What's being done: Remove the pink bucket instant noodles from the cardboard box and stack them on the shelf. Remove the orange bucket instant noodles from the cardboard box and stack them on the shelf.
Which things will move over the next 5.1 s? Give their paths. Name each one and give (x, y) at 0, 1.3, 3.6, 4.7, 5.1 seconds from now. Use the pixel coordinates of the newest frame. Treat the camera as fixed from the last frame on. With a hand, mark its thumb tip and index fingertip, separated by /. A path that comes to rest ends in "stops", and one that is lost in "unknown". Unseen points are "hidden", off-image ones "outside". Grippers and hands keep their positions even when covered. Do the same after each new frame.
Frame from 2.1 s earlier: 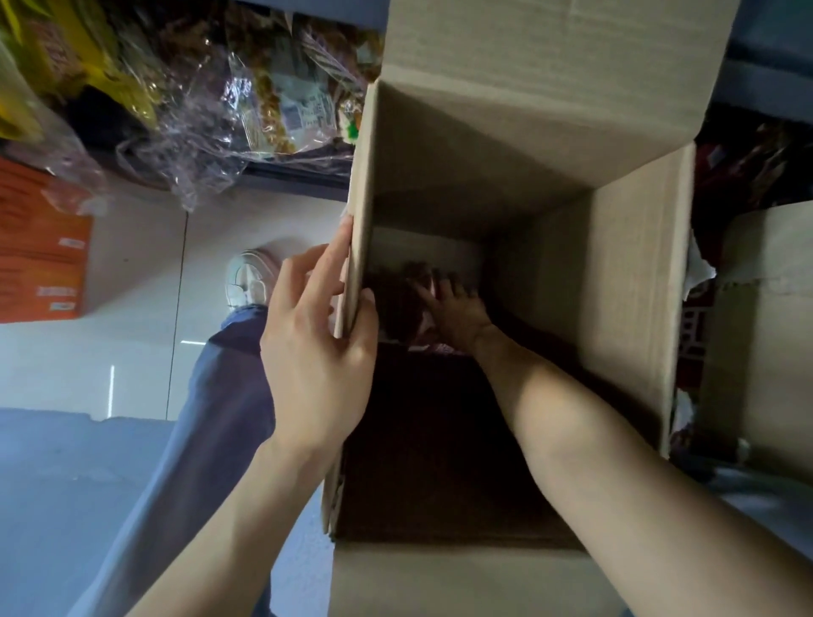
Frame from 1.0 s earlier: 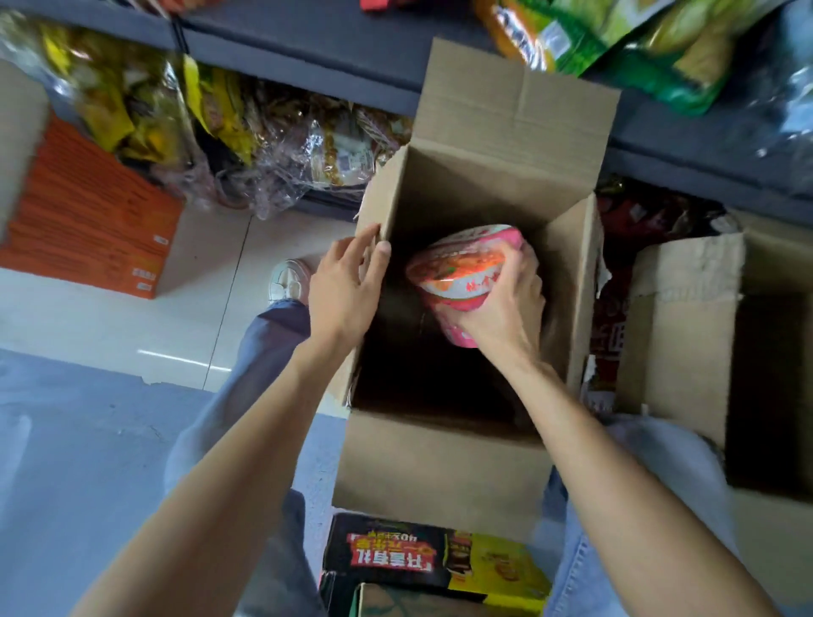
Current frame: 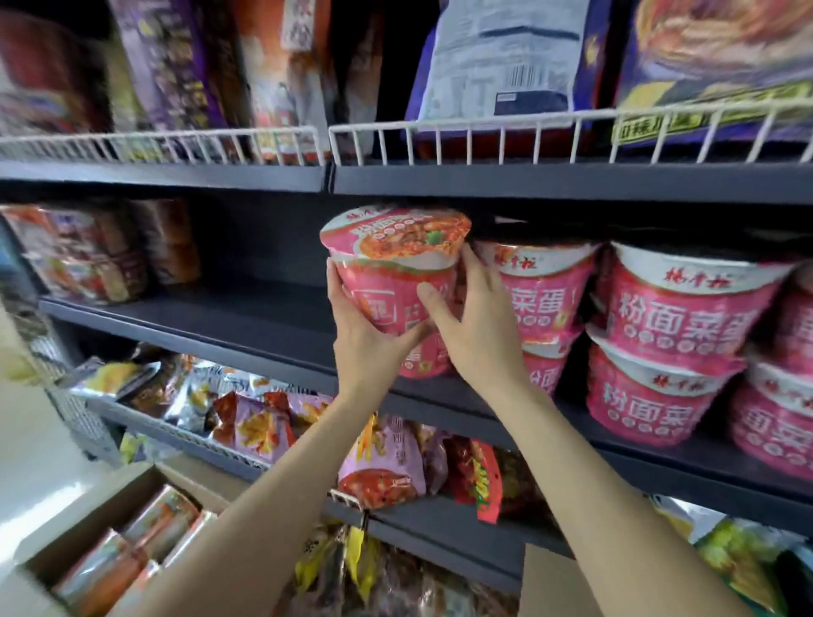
pink noodle bucket: (396, 274) (406, 293) (406, 293) (406, 293) hidden
orange noodle bucket: hidden outside (87, 513) (23, 279) (124, 275)
orange noodle bucket: hidden outside (112, 436) (47, 230) (117, 229)
left hand: (436, 316)/(333, 261) outside (112, 536)/(92, 502) (5, 295)/(35, 256) (102, 285)/(127, 257)
right hand: (422, 280)/(459, 235) outside (137, 464)/(220, 457) (22, 257)/(119, 266) (88, 240)/(159, 238)

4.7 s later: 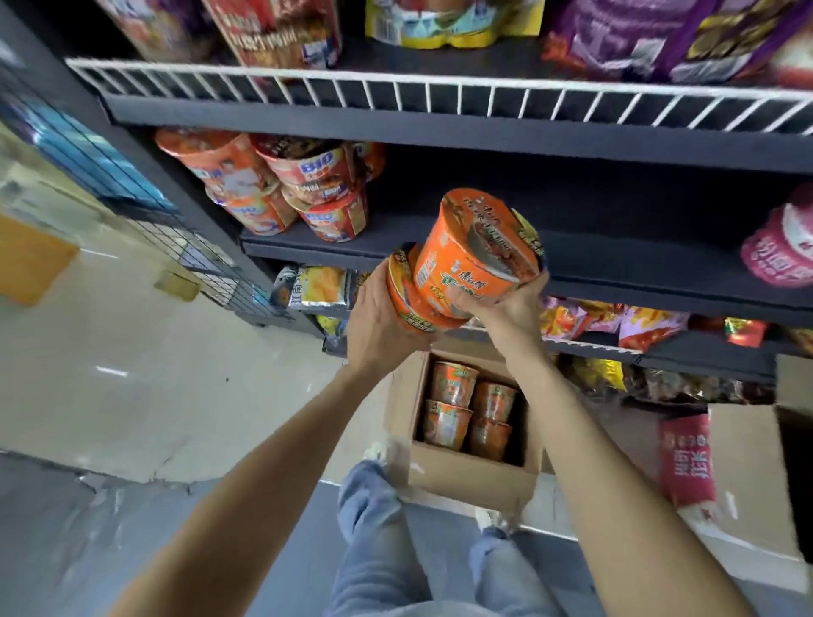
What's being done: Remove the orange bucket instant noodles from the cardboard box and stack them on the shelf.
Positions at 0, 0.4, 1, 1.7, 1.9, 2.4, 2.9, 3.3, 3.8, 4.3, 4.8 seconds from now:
orange noodle bucket: (412, 295) (407, 221) (425, 207) (420, 171) stops
orange noodle bucket: (476, 254) (429, 182) (418, 163) (415, 126) stops
orange noodle bucket: (453, 383) (453, 383) (453, 383) (453, 383) (453, 383) (451, 378) (481, 398) (497, 418) (502, 432) (498, 428) (490, 303)
orange noodle bucket: (446, 425) (446, 425) (446, 425) (446, 425) (446, 425) (446, 425) (445, 423) (473, 429) (470, 425) (451, 403) (442, 304)
left hand: (452, 332)/(395, 260) (427, 255)/(391, 194) (403, 248)/(400, 222) (401, 283)/(409, 270) (430, 354)/(439, 342) (432, 386)/(437, 375) (447, 417)/(439, 393) (469, 436)/(467, 407) (456, 438)/(469, 405) (450, 419)/(451, 356) (469, 307)/(425, 250)
right hand: (451, 290)/(520, 258) (408, 210)/(494, 187) (408, 232)/(442, 195) (437, 250)/(445, 233) (462, 351)/(464, 340) (439, 380)/(480, 368) (473, 396)/(520, 394) (488, 411)/(536, 413) (495, 423)/(535, 423) (494, 421)/(546, 407) (481, 294)/(568, 274)

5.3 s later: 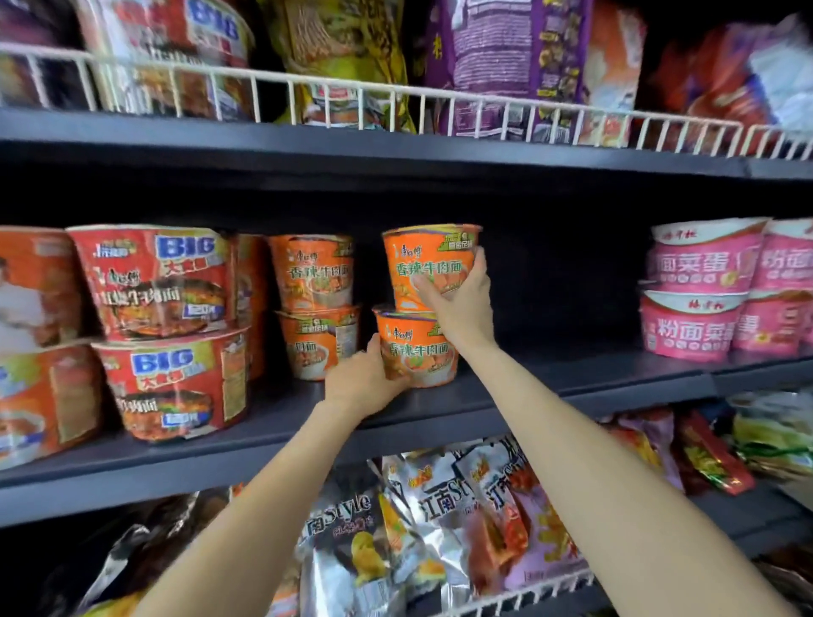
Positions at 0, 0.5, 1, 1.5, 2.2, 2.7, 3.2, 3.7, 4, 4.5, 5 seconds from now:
orange noodle bucket: (417, 347) (410, 336) (422, 327) stops
orange noodle bucket: outside outside outside outside outside outside outside outside outside outside (750, 513)
orange noodle bucket: outside outside outside outside outside outside outside outside outside outside (558, 537)
left hand: (413, 372)/(374, 325) (373, 365)/(369, 354) (391, 416)/(402, 400) outside outside outside outside outside outside outside (544, 614)/(563, 522)
right hand: (413, 274)/(479, 245) (414, 325)/(421, 290) (484, 434)/(472, 408) outside outside outside outside outside outside outside (735, 508)/outside

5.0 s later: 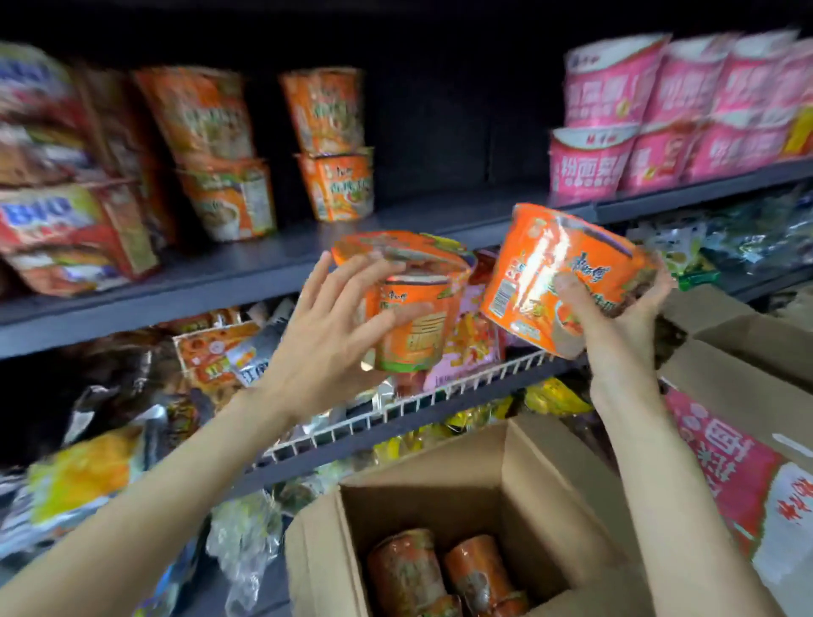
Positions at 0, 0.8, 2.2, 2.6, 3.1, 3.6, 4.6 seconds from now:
orange noodle bucket: (565, 280) (402, 81) hidden hidden hidden hidden (398, 112)
orange noodle bucket: (406, 302) (400, 174) hidden hidden hidden hidden (402, 180)
orange noodle bucket: (406, 569) (406, 569) (406, 569) (399, 564) (439, 519) (497, 483) (541, 332)
orange noodle bucket: (436, 608) (436, 608) (436, 608) (436, 608) (436, 608) outside (392, 381)
left hand: (410, 366)/(422, 300) (385, 207)/(381, 161) (359, 432)/(356, 417) (361, 474)/(361, 467) (370, 472)/(370, 453) outside/(476, 603) (401, 399)/(372, 352)
right hand: (554, 277)/(646, 248) (384, 84)/(472, 13) (406, 438)/(404, 432) (393, 555)/(427, 516) (417, 513)/(465, 463) (480, 500)/(534, 429) (515, 330)/(619, 270)

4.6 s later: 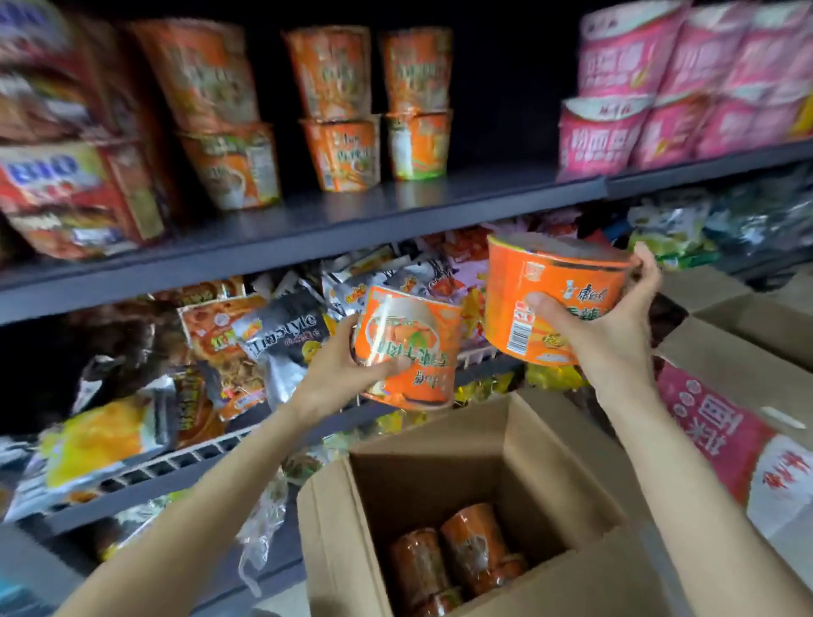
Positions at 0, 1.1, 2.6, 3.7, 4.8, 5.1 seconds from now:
orange noodle bucket: (555, 299) (362, 168) stops
orange noodle bucket: (406, 347) (327, 20) hidden hidden hidden (346, 83)
orange noodle bucket: (419, 564) (419, 564) (419, 564) (423, 554) (489, 470) (505, 320)
brown cardboard box of orange noodles: (470, 522) (470, 522) (470, 522) (507, 561) (473, 562) (467, 454)
left hand: (415, 365)/(383, 321) outside/(317, 47) (378, 426)/(377, 408) (416, 461)/(412, 461) (395, 442)/(399, 439) (412, 341)/(421, 327)
right hand: (530, 297)/(633, 238) (321, 121)/outside (441, 454)/(438, 449) (445, 521)/(455, 506) (472, 487)/(515, 438) (483, 341)/(539, 297)

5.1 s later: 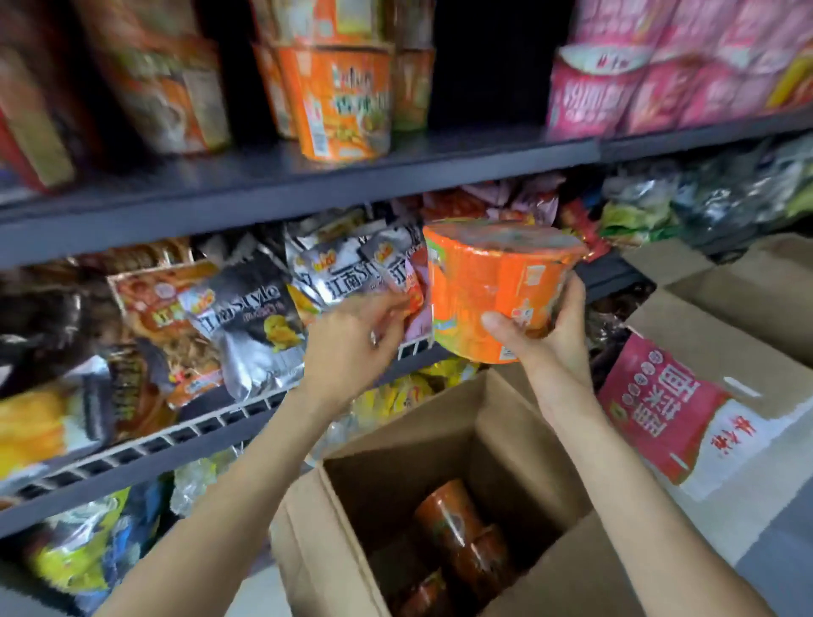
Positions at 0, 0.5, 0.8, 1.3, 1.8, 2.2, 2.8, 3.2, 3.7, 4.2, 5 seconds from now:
orange noodle bucket: (498, 290) (458, 59) (449, 92) (442, 107) (442, 107) (442, 107) (442, 107) (442, 107) (442, 107) (442, 107) hidden
orange noodle bucket: (448, 514) (448, 514) (448, 514) (448, 514) (448, 514) (456, 482) (450, 482) (487, 455) (578, 111) outside hidden
brown cardboard box of orange noodles: (451, 522) (451, 522) (451, 522) (451, 522) (494, 554) (500, 531) (504, 533) (476, 531) (478, 434) stops
left hand: (397, 314)/(406, 297) (350, 173)/(341, 152) (342, 173)/(335, 153) (391, 393)/(390, 372) (411, 437)/(405, 433) (418, 448)/(414, 443) (422, 439)/(418, 434) (401, 409)/(399, 400) (398, 180)/(393, 151) (372, 176)/(359, 161) (388, 414)/(387, 386)
right hand: (484, 316)/(539, 266) (422, 56)/(513, 27) (440, 123)/(492, 95) (435, 378)/(423, 374) (458, 474)/(455, 461) (453, 498)/(482, 466) (437, 503)/(481, 452) (477, 478)/(502, 399) (546, 163)/(613, 112) outside (443, 428)/(438, 420)

